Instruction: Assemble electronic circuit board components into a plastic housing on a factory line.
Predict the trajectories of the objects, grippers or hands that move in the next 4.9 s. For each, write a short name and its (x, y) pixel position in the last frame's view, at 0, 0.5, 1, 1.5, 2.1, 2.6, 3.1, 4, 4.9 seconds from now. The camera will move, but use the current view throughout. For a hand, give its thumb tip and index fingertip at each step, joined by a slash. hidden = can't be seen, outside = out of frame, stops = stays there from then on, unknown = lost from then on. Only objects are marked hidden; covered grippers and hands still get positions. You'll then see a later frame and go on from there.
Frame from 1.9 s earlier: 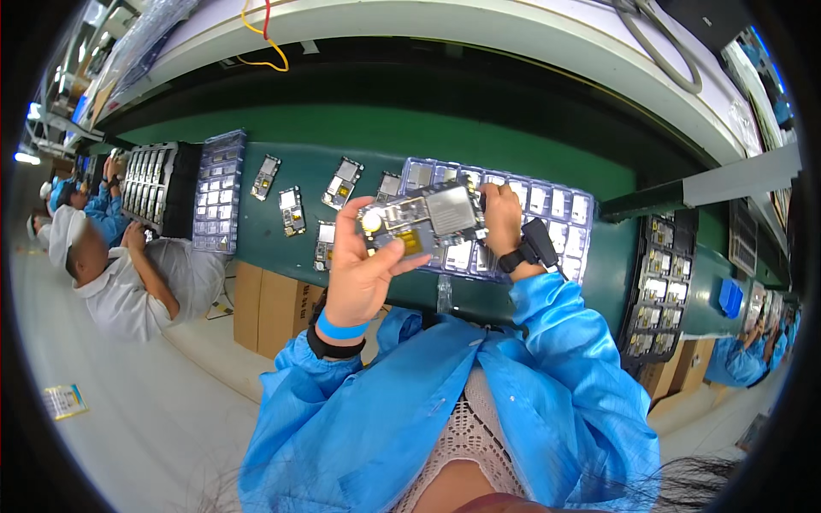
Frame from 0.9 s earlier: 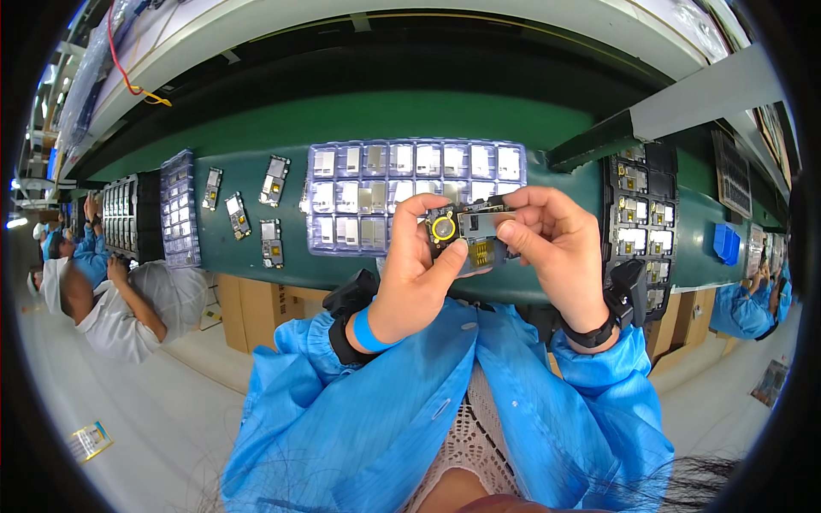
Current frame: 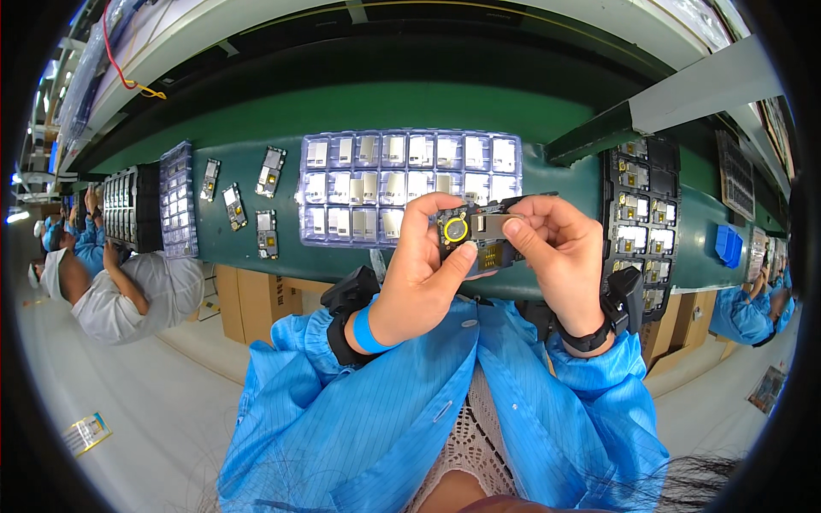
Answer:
circuit board with yellow ring: (485, 236) (486, 236) (504, 224) (514, 236) (526, 241) (583, 234) (663, 206) (653, 185) (655, 184)
small metal shield cover: (491, 226) (493, 231) (491, 227) (494, 234) (502, 232) (544, 224) (655, 200) (650, 181) (651, 180)
left hand: (473, 248)/(461, 200) (469, 238)/(458, 202) (471, 231)/(469, 203) (477, 236)/(476, 209) (485, 232)/(482, 212) (531, 231)/(526, 208) (536, 209)/(527, 177) (466, 192)/(455, 174) (469, 203)/(459, 189)
right hand: (510, 225)/(513, 214) (505, 228)/(517, 221) (511, 225)/(525, 218) (521, 219)/(561, 184) (519, 228)/(541, 214) (558, 229)/(580, 212) (674, 216)/(676, 212) (659, 187)/(669, 186) (663, 186)/(668, 185)

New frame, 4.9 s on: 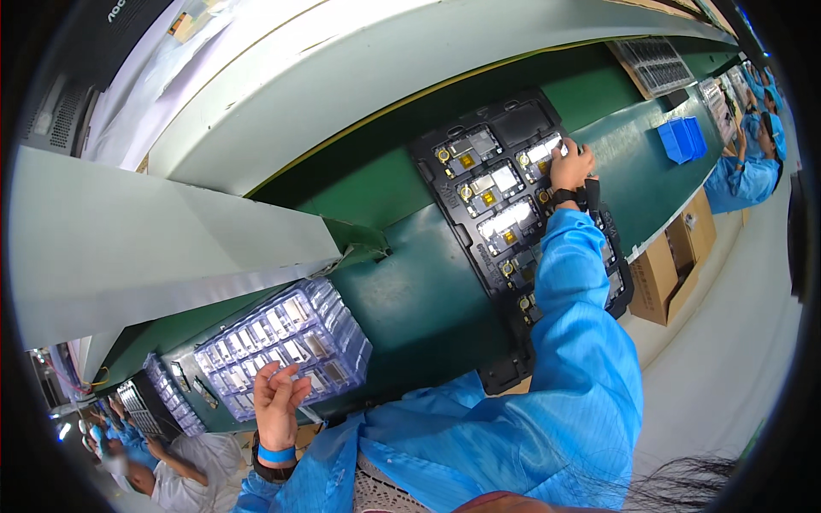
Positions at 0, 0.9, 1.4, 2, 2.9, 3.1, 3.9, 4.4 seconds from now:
circuit board with yellow ring: (543, 156) hidden hidden (519, 185) stops
circuit board with white disc: (229, 405) (229, 405) (241, 396) (217, 400) (232, 442) (241, 441) (247, 437) (250, 430)
small metal shield cover: hidden hidden hidden hidden (226, 436) (238, 436) (246, 433) (249, 422)
left hand: (284, 379)/(277, 365) (217, 415)/(216, 414) (254, 400)/(246, 414) (224, 415)/(224, 418) (225, 446)/(218, 426) (234, 446)/(228, 426) (237, 445)/(233, 424) (238, 440)/(232, 420)
right hand: (556, 149)/(562, 142) (527, 195)/(535, 174) (413, 296)/(413, 273) (253, 379)/(242, 366) (228, 435)/(227, 429) (240, 436)/(241, 431) (247, 431)/(249, 426) (250, 421)/(252, 415)

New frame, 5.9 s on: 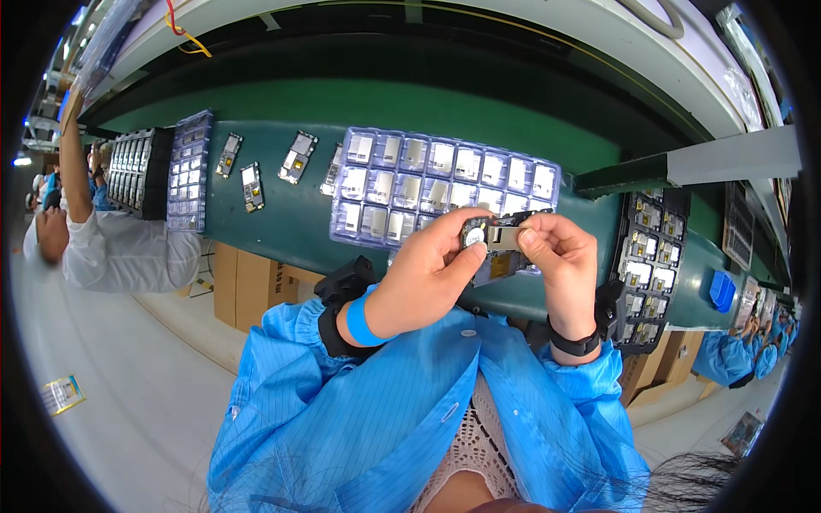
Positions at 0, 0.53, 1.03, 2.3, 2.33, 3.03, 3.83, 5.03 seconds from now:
circuit board with white disc: (503, 244) (504, 242) (508, 243) (526, 255) (528, 257) (525, 266) (539, 268) (594, 272)
small metal shield cover: (505, 239) (506, 237) (509, 237) (510, 245) (511, 247) (513, 254) (530, 255) (585, 261)
left hand: (483, 250)/(491, 219) (483, 248)/(490, 217) (485, 248)/(492, 217) (490, 244)/(491, 223) (491, 245)/(491, 224) (493, 253)/(494, 234) (515, 246)/(513, 233) (574, 262)/(571, 242)
right hand: (524, 232)/(521, 226) (526, 231)/(524, 227) (527, 232)/(527, 225) (538, 241)/(585, 218) (543, 238)/(597, 214) (530, 250)/(546, 237) (544, 263)/(558, 243) (600, 269)/(610, 258)

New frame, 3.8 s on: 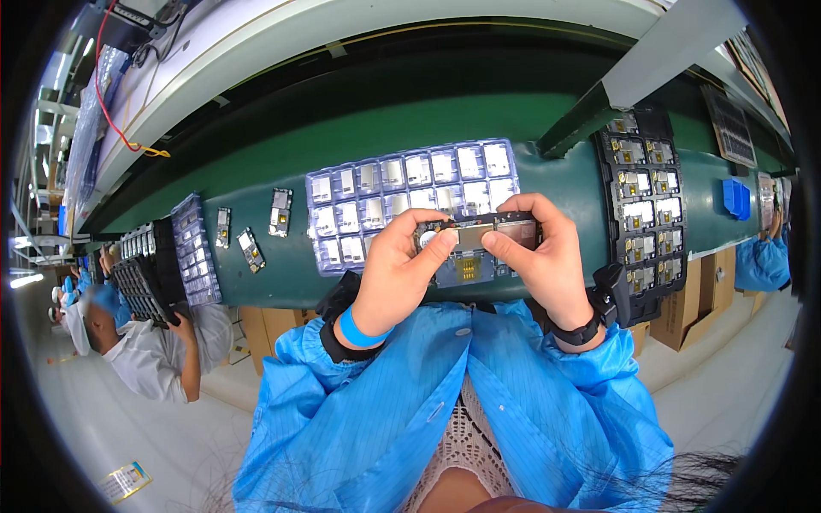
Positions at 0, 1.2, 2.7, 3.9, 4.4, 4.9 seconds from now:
circuit board with white disc: (476, 248) (549, 233) (641, 125) (650, 122) stops
small metal shield cover: (473, 237) (550, 222) hidden hidden hidden hidden
black plastic compartment tray: hidden hidden hidden (598, 297) (621, 338) (654, 394)
left hand: (451, 234)/(451, 222) (538, 227)/(529, 208) (467, 177)/(466, 173) (475, 184)/(471, 165) (493, 207)/(497, 191) (587, 320)/(589, 308)
right hand: (490, 240)/(502, 215) (569, 225)/(579, 210) (649, 124)/(658, 119) (564, 320)/(564, 332) (593, 387)/(596, 384) (607, 450)/(612, 441)

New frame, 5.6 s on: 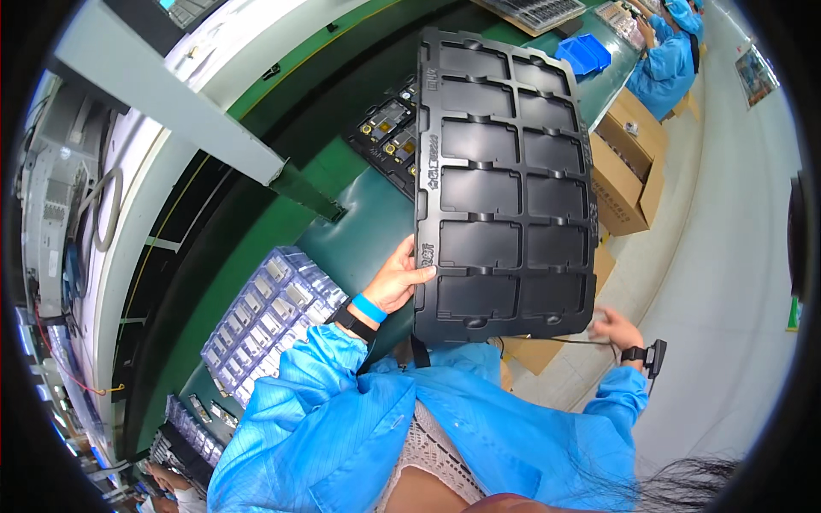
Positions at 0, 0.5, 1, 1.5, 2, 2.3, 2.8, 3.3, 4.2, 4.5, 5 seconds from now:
circuit board with yellow ring: hidden hidden hidden hidden hidden hidden hidden (219, 380) (219, 380) (226, 375) (205, 400)
black plastic compartment tray: (511, 192) (520, 201) (526, 167) (510, 163) (493, 131) (487, 122) (464, 157) (453, 158) (456, 167) stops
left hand: (435, 270)/(432, 234) (431, 249)/(434, 213) (411, 246)/(409, 231) (426, 256)/(423, 243) (394, 239)/(387, 238) (389, 248)/(388, 250) (404, 305)/(397, 293) (357, 321)/(355, 310) (239, 399)/(239, 401) (244, 380)/(234, 395) (207, 414)/(206, 412)
right hand: (593, 327)/(596, 312) (612, 189)/(595, 184) (602, 193)/(598, 179) (586, 166)/(577, 151) (568, 129)/(562, 119) (509, 165)/(507, 163) (426, 181)/(408, 186) (446, 226)/(455, 205) (336, 257)/(329, 244) (300, 304)/(293, 298) (324, 294)/(319, 286)

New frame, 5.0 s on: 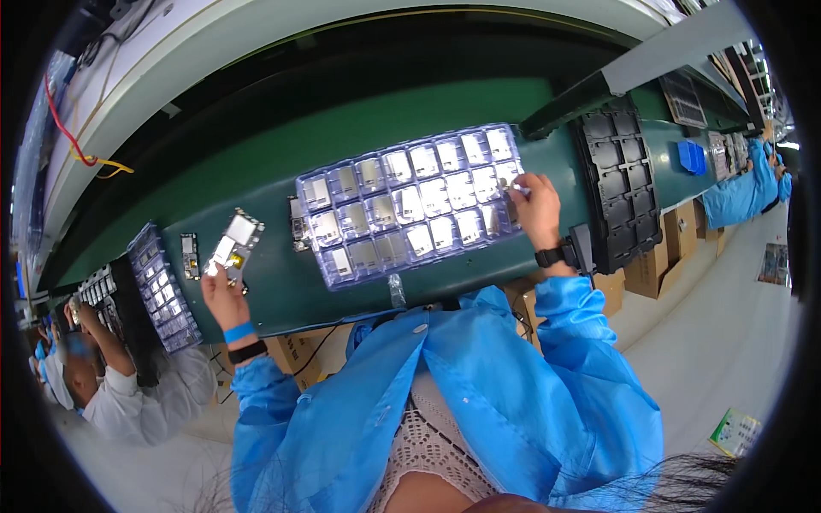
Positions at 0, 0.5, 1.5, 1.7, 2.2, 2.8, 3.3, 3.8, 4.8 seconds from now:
circuit board with yellow ring: (235, 246) (318, 247) (551, 212) (550, 204) (547, 208) (551, 205) (594, 199) (617, 245) hidden
small metal shield cover: hidden hidden (531, 203) (525, 194) (518, 198) (529, 199) (584, 195) (610, 243) hidden
small metal shield cover: hidden hidden (533, 186) (543, 168) hidden hidden (523, 176) (523, 176) hidden
left hand: (217, 267)/(216, 263) (275, 287)/(273, 266) (523, 226)/(515, 194) (513, 218)/(504, 186) (495, 212)/(487, 185) (522, 210)/(512, 186) (556, 210)/(537, 183) (537, 204)/(529, 193) (251, 295)/(247, 296)
right hand: (517, 194)/(519, 185) (458, 193)/(452, 178) (564, 183)/(560, 175) (576, 164)/(572, 156) (514, 190)/(509, 185) (580, 175)/(560, 178) (612, 202)/(606, 193) (630, 237)/(625, 233) (601, 171)/(602, 166)

